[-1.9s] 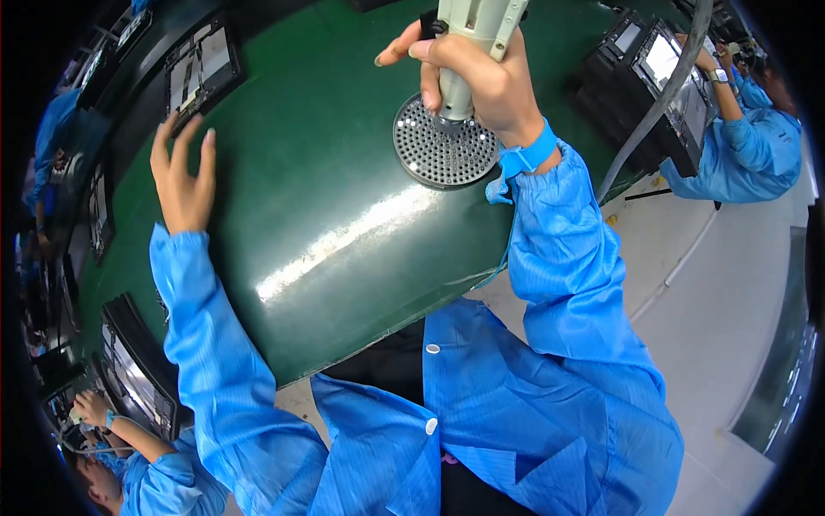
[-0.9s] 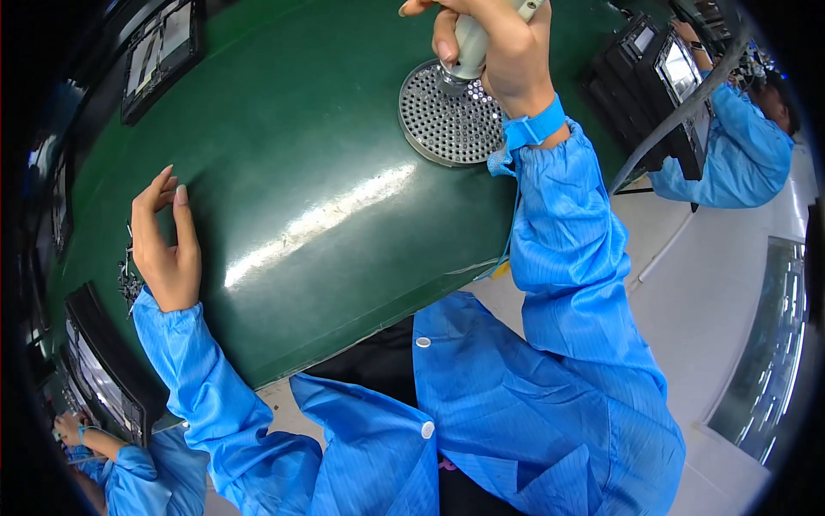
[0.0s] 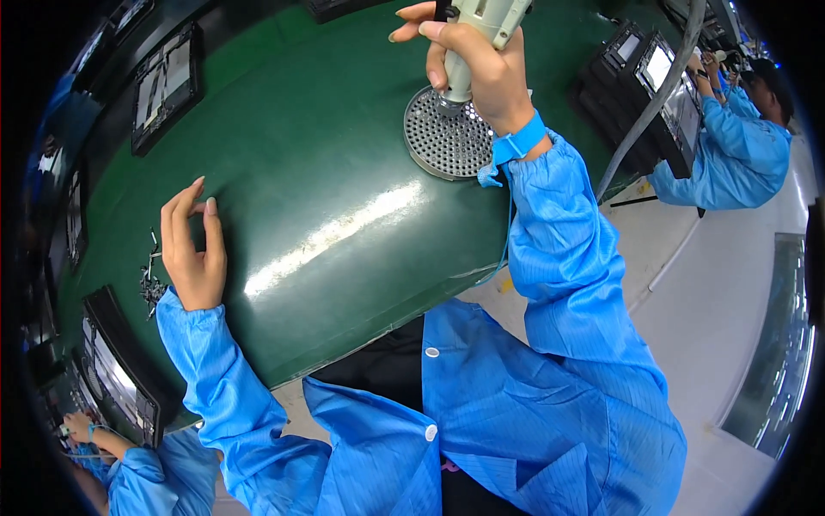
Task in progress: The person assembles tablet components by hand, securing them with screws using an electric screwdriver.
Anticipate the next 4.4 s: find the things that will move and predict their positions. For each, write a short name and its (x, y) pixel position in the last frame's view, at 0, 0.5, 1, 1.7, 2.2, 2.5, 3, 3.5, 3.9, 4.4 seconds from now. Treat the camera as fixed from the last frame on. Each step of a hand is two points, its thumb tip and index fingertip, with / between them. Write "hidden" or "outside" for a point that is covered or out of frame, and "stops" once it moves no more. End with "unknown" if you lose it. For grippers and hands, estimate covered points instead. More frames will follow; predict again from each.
pale green electric screwdriver: (480, 28) outside outside outside outside outside (271, 34) (161, 162) (166, 181) (173, 206)
black tablet frame with silver panels: (346, 6) (346, 6) outside (244, 247) (298, 266) stops
small thin black and silver part: hidden hidden hidden hidden (150, 242) (164, 227) (217, 186) stops
left hand: (208, 204)/(199, 181) (235, 87)/(221, 73) outside (235, 287)/(215, 264) (169, 259)/(157, 259) (165, 227)/(157, 232) (210, 186)/(211, 184) (214, 187)/(215, 181) (214, 197)/(219, 183) (212, 196)/(219, 182)
right hand: (431, 26)/(411, 21) outside (363, 29)/(356, 13) (305, 32)/(296, 34) (319, 20)/(311, 22) (303, 35)/(295, 28) (212, 73)/(209, 62) (110, 143)/(115, 143) (111, 156)/(122, 169) (106, 170)/(122, 178)

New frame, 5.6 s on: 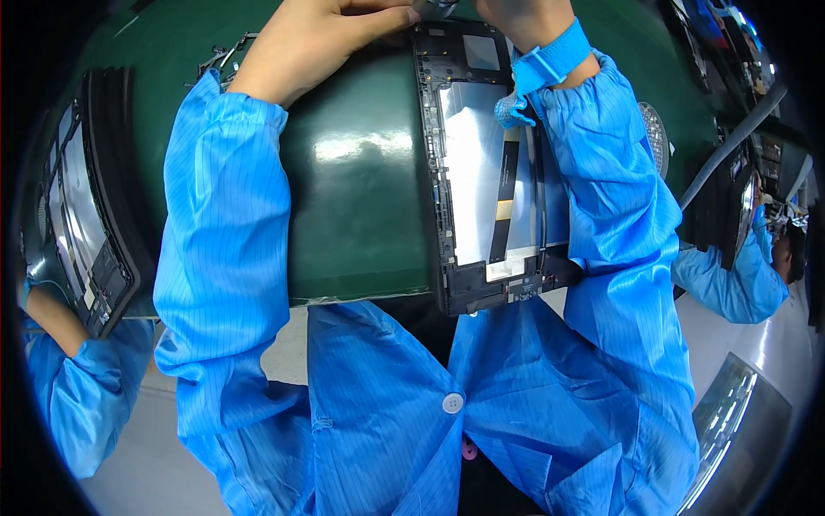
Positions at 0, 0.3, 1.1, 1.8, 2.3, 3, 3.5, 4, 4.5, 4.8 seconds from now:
pale green electric screwdriver: (441, 5) outside outside (731, 122) (732, 118) (691, 83) (700, 108) (694, 102) (691, 95) (729, 98)
black tablet frame with silver panels: (500, 170) (500, 170) (507, 164) outside outside stops
round perforated metal screw tray: (648, 142) (648, 142) (648, 142) (648, 142) (648, 142) (614, 110) stops
left hand: (408, 17)/(405, 23) (399, 20)/(397, 16) (494, 289)/(491, 221) outside (594, 97)/(621, 20) (566, 152)/(584, 35) (454, 96)/(476, 38) (461, 100)/(477, 58) (494, 137)/(519, 71) (544, 167)/(561, 90)

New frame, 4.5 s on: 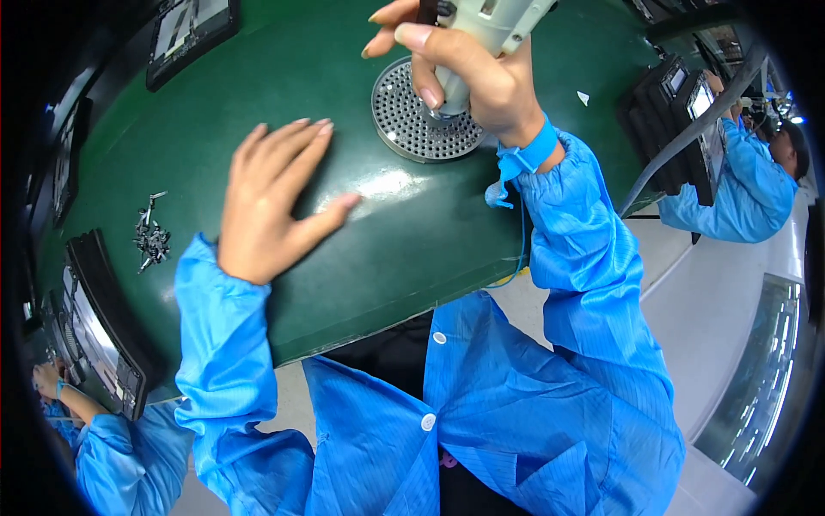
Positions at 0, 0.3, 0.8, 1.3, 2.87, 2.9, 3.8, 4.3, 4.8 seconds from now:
pale green electric screwdriver: (487, 32) outside outside outside outside outside outside outside outside
black tablet frame with silver panels: hidden hidden outside outside outside outside (371, 262) stops
small thin black and silver part: hidden hidden hidden hidden hidden hidden (158, 195) (190, 155) (235, 142)
left hand: (342, 198)/(331, 131) (408, 200)/(391, 118) (147, 191)/(135, 187) outside/(208, 4) outside outside (142, 201)/(137, 185) (181, 172)/(180, 161) (224, 151)/(230, 135)
right hand: (412, 32)/(388, 28) outside outside (390, 14)/(383, 4) outside outside outside outside (307, 22)/(294, 16)

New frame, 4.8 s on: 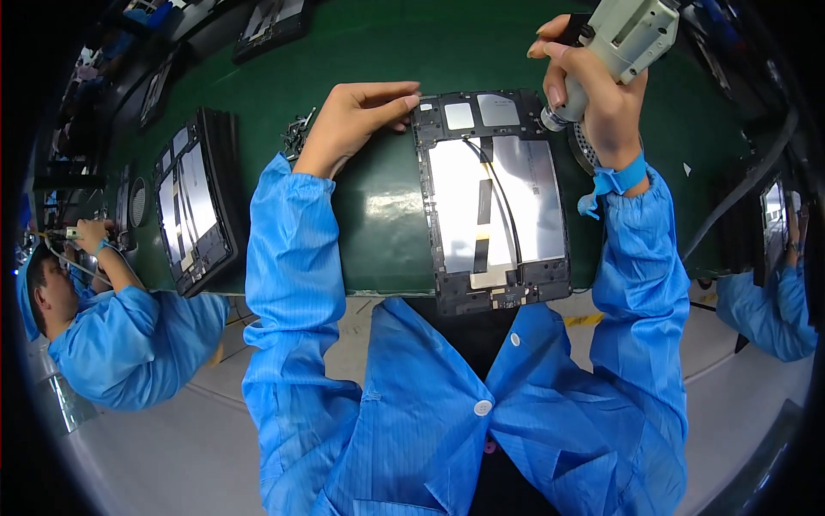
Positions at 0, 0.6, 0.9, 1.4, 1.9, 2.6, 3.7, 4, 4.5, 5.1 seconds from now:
pale green electric screwdriver: (619, 45) (458, 82) (461, 93) (451, 110) (443, 120) (442, 113) (534, 75) (666, 97) (680, 93) (644, 101)
black tablet frame with silver panels: (492, 204) (492, 204) (492, 204) (492, 204) (492, 204) (492, 204) (492, 204) (499, 173) outside outside
small thin black and silver part: (424, 97) (454, 132) (453, 132) (447, 129) (447, 127) hidden hidden hidden hidden hidden
left hand: (413, 100)/(416, 90) (440, 133)/(445, 124) (442, 134)/(446, 124) (437, 131)/(443, 121) (429, 128)/(434, 121) (430, 127)/(436, 119) (475, 291)/(455, 202) (481, 278)/(470, 224) (436, 10)/outside (430, 100)/(428, 96)
right hand: (556, 44)/(539, 32) (416, 21)/(407, 29) (423, 24)/(412, 32) (418, 30)/(403, 43) (408, 28)/(394, 42) (394, 30)/(400, 67) outside/(474, 5) (670, 45)/(653, 36) (657, 71)/(643, 70) (620, 66)/(605, 73)

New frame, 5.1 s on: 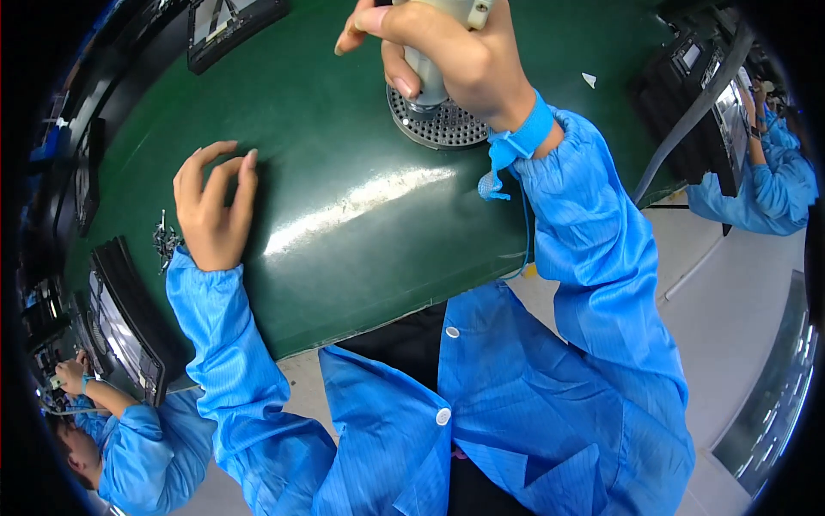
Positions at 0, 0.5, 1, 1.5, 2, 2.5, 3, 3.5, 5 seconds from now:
pale green electric screwdriver: (438, 32) (429, 54) (430, 52) (445, 36) (429, 18) (538, 14) (538, 15) outside outside
black tablet frame with silver panels: hidden hidden hidden hidden outside outside outside (238, 201) (336, 245)
left hand: (241, 157)/(236, 154) (244, 160)/(235, 172) (227, 154)/(226, 153) (193, 156)/(195, 141) outside outside outside (274, 268)/(222, 226) (136, 250)/(137, 234)
right hand: (369, 10)/(360, 31) (376, 13)/(362, 28) (367, 15)/(352, 21) outside (374, 51)/(370, 35) (459, 17)/outside (460, 18)/(458, 7) outside (252, 54)/(246, 47)

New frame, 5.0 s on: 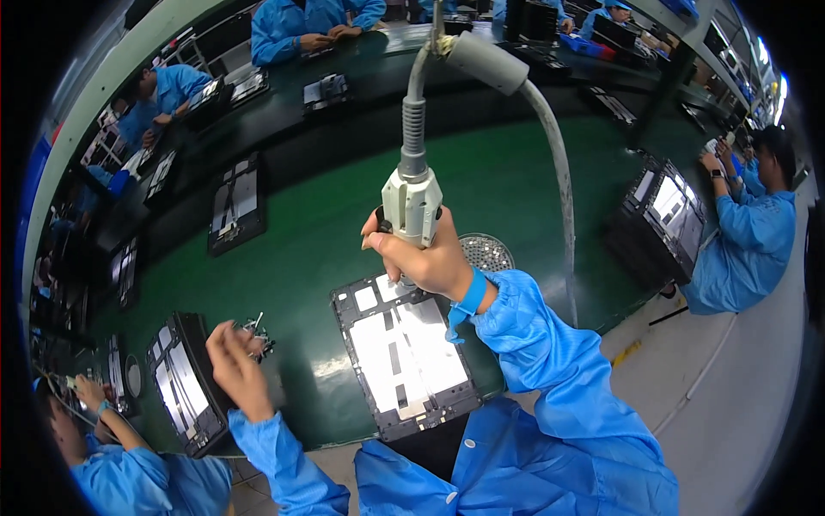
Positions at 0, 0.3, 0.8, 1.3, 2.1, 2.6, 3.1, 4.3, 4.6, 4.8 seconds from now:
pale green electric screwdriver: (411, 213) (381, 212) (356, 234) (351, 256) (331, 292) (332, 303) (334, 306) (320, 260) (402, 233) (503, 187)
black tablet frame with silver panels: (404, 351) (404, 351) (404, 351) (404, 351) (404, 351) (404, 351) (404, 351) (404, 351) (415, 351) (379, 288)
small thin black and silver part: hidden (300, 250) (343, 275) (350, 281) (352, 302) (352, 301) (353, 301) hidden hidden hidden
left hand: (233, 332)/(235, 321) (305, 266)/(305, 257) (334, 284)/(337, 277) (338, 288)/(337, 280) (345, 309)/(344, 299) (339, 307)/(338, 302) (339, 306)/(338, 299) (363, 377)/(338, 352) (429, 432)/(406, 397) (370, 356)/(352, 322)
right hand: (372, 241)/(367, 233) (340, 243)/(338, 239) (320, 228)/(315, 232) (316, 227)/(313, 231) (291, 251)/(293, 265) (290, 258)/(295, 272) (290, 260)/(293, 273) (281, 268)/(295, 278) (366, 215)/(356, 206) (465, 188)/(452, 176)

